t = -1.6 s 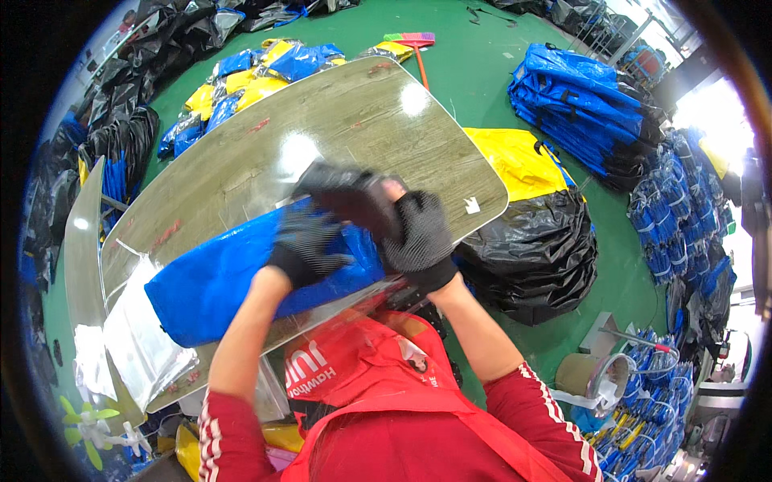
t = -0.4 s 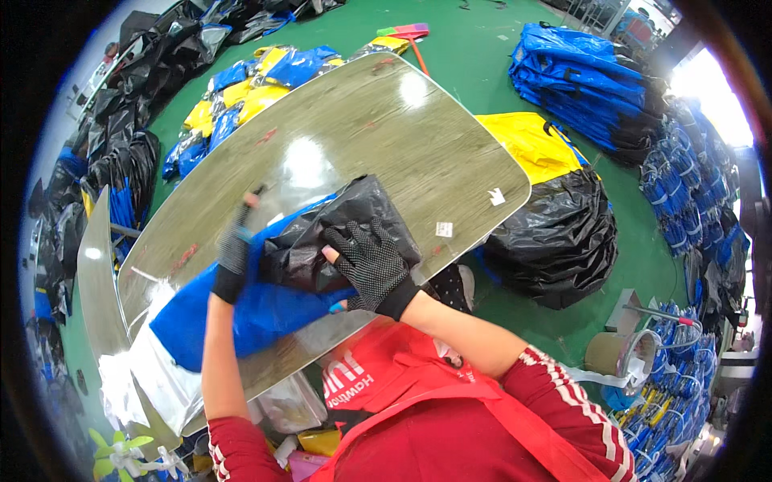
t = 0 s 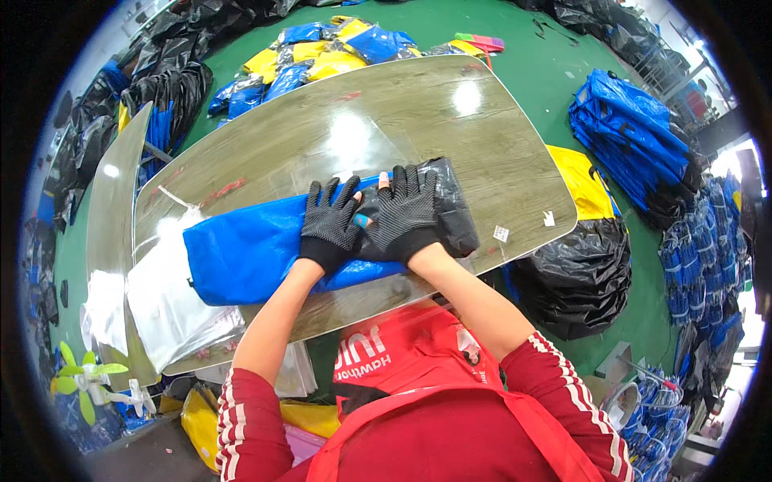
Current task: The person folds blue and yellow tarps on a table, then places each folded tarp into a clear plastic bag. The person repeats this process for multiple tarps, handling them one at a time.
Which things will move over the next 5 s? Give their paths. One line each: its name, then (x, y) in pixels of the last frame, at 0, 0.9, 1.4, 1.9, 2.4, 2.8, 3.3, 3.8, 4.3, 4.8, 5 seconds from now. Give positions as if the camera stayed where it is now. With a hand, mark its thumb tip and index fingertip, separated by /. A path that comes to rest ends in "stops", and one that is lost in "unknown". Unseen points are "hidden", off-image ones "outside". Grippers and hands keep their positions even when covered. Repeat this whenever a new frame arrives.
blue and black tarp: (328, 236) (325, 231) (403, 210) (392, 213) (539, 202) (514, 250) (513, 296) (500, 302) (415, 331) (418, 328) (423, 324)
clear plastic bag: hidden hidden hidden hidden (400, 237) (400, 237) (418, 249) (412, 251) (428, 249) (441, 243) (446, 241)
left hand: (360, 221)/(358, 193) (213, 223)/(226, 214) (446, 240)/(452, 188) (340, 229)/(332, 229) (511, 236)/(503, 182) (470, 265)/(474, 223) (411, 257)/(404, 243) (407, 249)/(402, 246) (408, 262)/(399, 256) (393, 301)/(394, 273) (398, 300)/(396, 272)
right hand: (362, 223)/(379, 177) (325, 257)/(324, 229) (368, 298)/(353, 271) (432, 202)/(443, 165) (543, 236)/(536, 219) (539, 272)/(537, 257) (547, 309)/(544, 287) (539, 307)/(532, 287) (480, 301)/(477, 289) (465, 254)/(453, 260) (462, 264)/(468, 275)

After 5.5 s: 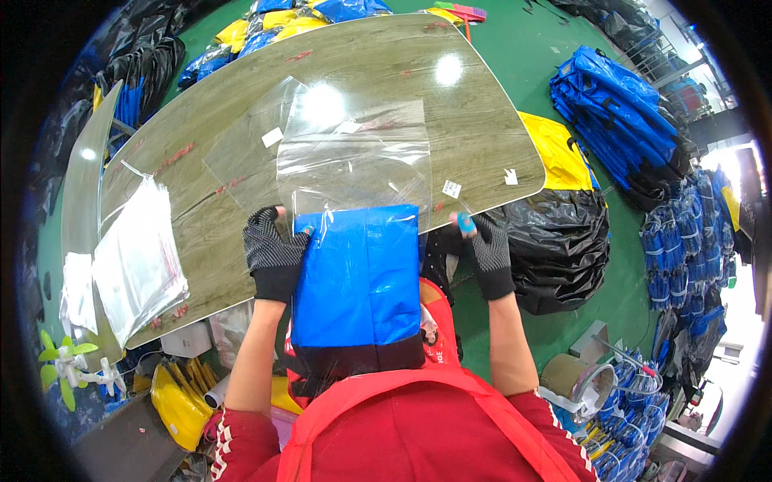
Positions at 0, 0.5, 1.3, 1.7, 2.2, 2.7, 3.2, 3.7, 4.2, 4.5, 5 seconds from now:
blue and black tarp: (357, 289) (357, 296) (363, 285) (364, 289) (375, 298) (356, 306) (376, 300) (355, 305) (378, 304) (360, 299) (393, 329)
clear plastic bag: (356, 166) (345, 205) (359, 219) (362, 242) (378, 245) (370, 268) (375, 275) (352, 290) (379, 295) (363, 301) (422, 432)
left hand: (307, 231)/(281, 208) (326, 332)/(316, 298) (297, 293)/(294, 284) (271, 305)/(283, 282) (349, 351)/(339, 320) (340, 348)/(327, 295) (313, 324)/(306, 320) (306, 314)/(312, 292) (334, 325)/(331, 294) (328, 363)/(324, 323) (315, 263)/(302, 208)
right hand: (442, 232)/(440, 225) (401, 326)/(396, 291) (401, 278)/(396, 259) (411, 330)/(405, 301) (428, 320)/(420, 294) (405, 313)/(399, 283) (413, 290)/(404, 274) (399, 309)/(391, 295) (416, 296)/(409, 282) (419, 305)/(403, 289) (441, 238)/(418, 212)

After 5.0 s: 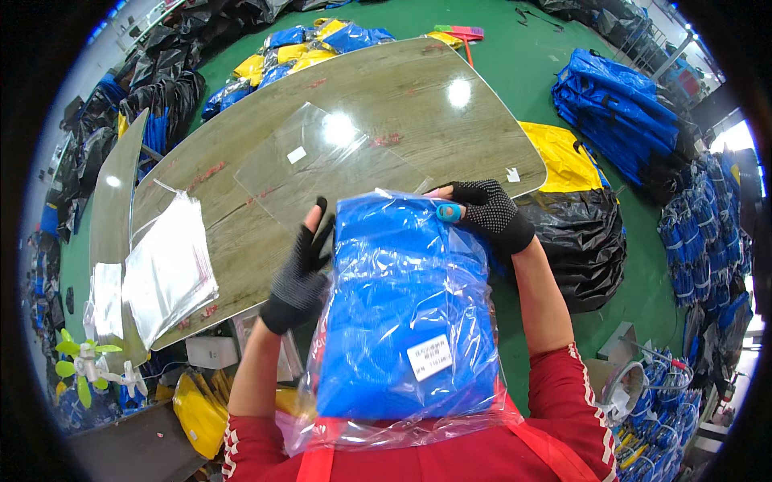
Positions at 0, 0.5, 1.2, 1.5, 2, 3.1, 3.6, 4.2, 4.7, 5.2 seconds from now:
blue and black tarp: (407, 308) (374, 256) (391, 284) (390, 282) (371, 292) (353, 237) (331, 208) (370, 231) (376, 274) (371, 266)
clear plastic bag: (404, 319) (375, 273) (391, 284) (389, 278) (369, 285) (350, 224) (329, 189) (363, 208) (366, 257) (364, 251)
left hand: (334, 248)/(324, 207) (300, 203)/(299, 176) (326, 253)/(328, 246) (301, 190)/(299, 192) (321, 273)/(310, 223) (310, 219)/(299, 190) (215, 199)/(232, 169) (238, 168)/(255, 177) (281, 182)/(302, 180) (291, 186)/(307, 177)
right hand: (442, 218)/(424, 203) (425, 186)/(421, 164) (428, 204)/(431, 201) (430, 139)/(429, 138) (391, 238)/(378, 184) (412, 196)/(426, 103) (434, 123)/(420, 105) (434, 82)/(424, 97) (335, 163)/(326, 154) (313, 142)/(318, 135)

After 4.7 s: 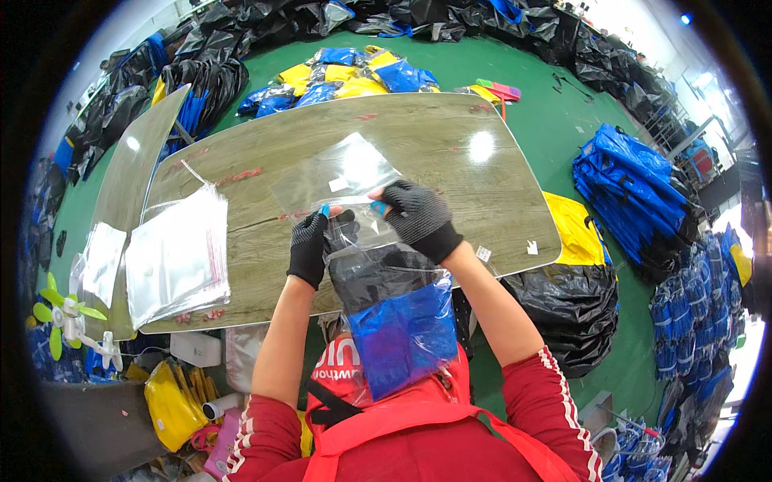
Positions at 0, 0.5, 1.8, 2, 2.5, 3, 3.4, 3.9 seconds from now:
blue and black tarp: (398, 318) (398, 311) (399, 289) (406, 303) (413, 311) hidden hidden hidden
clear plastic bag: (392, 301) (393, 296) (399, 289) (406, 303) (413, 311) hidden hidden hidden
thin clear adhesive backing strip: hidden hidden (472, 157) (449, 251) stops
left hand: (323, 208)/(342, 211) (337, 217)/(352, 212) (313, 240)/(334, 234) (335, 295)/(356, 282) (369, 274)/(374, 245) (331, 251)/(314, 215) (375, 256)/(378, 219) (367, 243)/(376, 234)
right hand: (384, 206)/(377, 195) (367, 179)/(372, 174) (470, 236)/(455, 227) (493, 267)/(473, 259) (441, 281)/(433, 246) (417, 150)/(410, 153) (366, 261)/(358, 255) (386, 270)/(376, 248)

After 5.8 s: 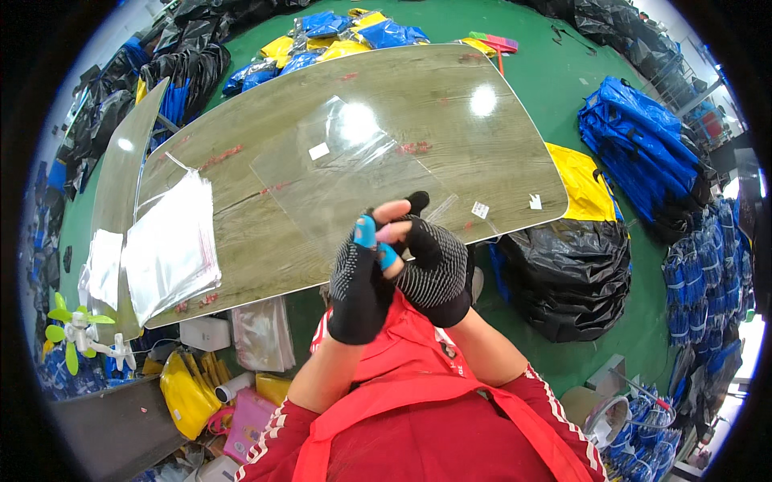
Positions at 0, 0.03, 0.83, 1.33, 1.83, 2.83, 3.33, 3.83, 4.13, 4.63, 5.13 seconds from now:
yellow and black tarp: (575, 229) (575, 229) (575, 229) (575, 229) (586, 226) (626, 208) (527, 215) (471, 202) (370, 186) (349, 179) (358, 189)
blue and black tarp: hidden hidden hidden hidden hidden (546, 204) (591, 209) stops
left hand: (359, 224)/(392, 206) (359, 224)/(381, 203) (408, 277)/(405, 252) (365, 217)/(377, 193) (289, 175)/(272, 156) (349, 153)/(355, 135) (328, 105)/(360, 113) (301, 132)/(304, 121) (217, 197)/(213, 186) (201, 219)/(197, 213) (402, 201)/(418, 181)
right hand: (371, 254)/(378, 233) (378, 244)/(380, 225) (400, 246)/(403, 207) (540, 226)/(537, 220) (514, 226)/(519, 219) (623, 239)/(624, 235) (554, 345)/(547, 333) (606, 222)/(619, 213) (487, 157)/(531, 155) (539, 156)/(535, 156) (514, 164)/(526, 185)

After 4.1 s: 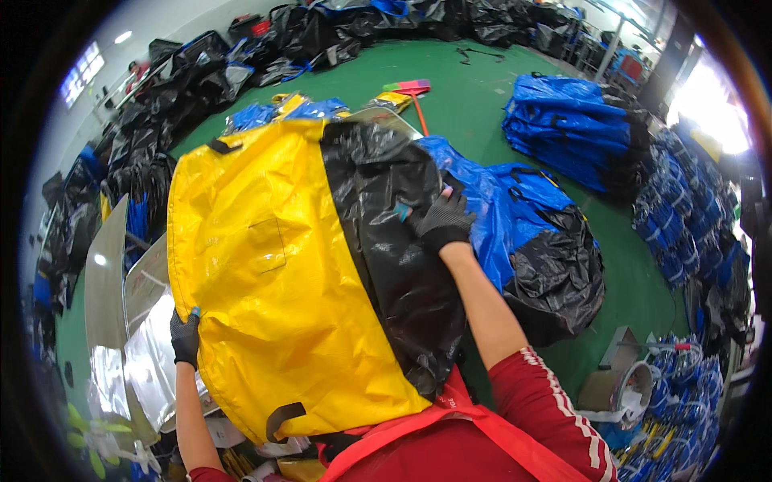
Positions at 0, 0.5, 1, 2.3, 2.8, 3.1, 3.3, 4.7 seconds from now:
yellow and black tarp: (316, 271) (299, 269) (309, 277) (324, 290) (322, 277) (307, 272) (294, 265) (320, 298)
left hand: (196, 308)/(191, 298) (188, 328)/(183, 323) (347, 276)/(356, 254) (430, 281)/(432, 256) (196, 243)/(202, 250) (170, 254)/(162, 256) (215, 252)/(193, 240) (316, 268)/(310, 236)
right hand: (411, 211)/(452, 192) (457, 191)/(456, 191) (436, 207)/(458, 220) (395, 248)/(394, 229) (402, 226)/(389, 197) (399, 223)/(394, 199) (353, 162)/(349, 135) (375, 182)/(371, 158)

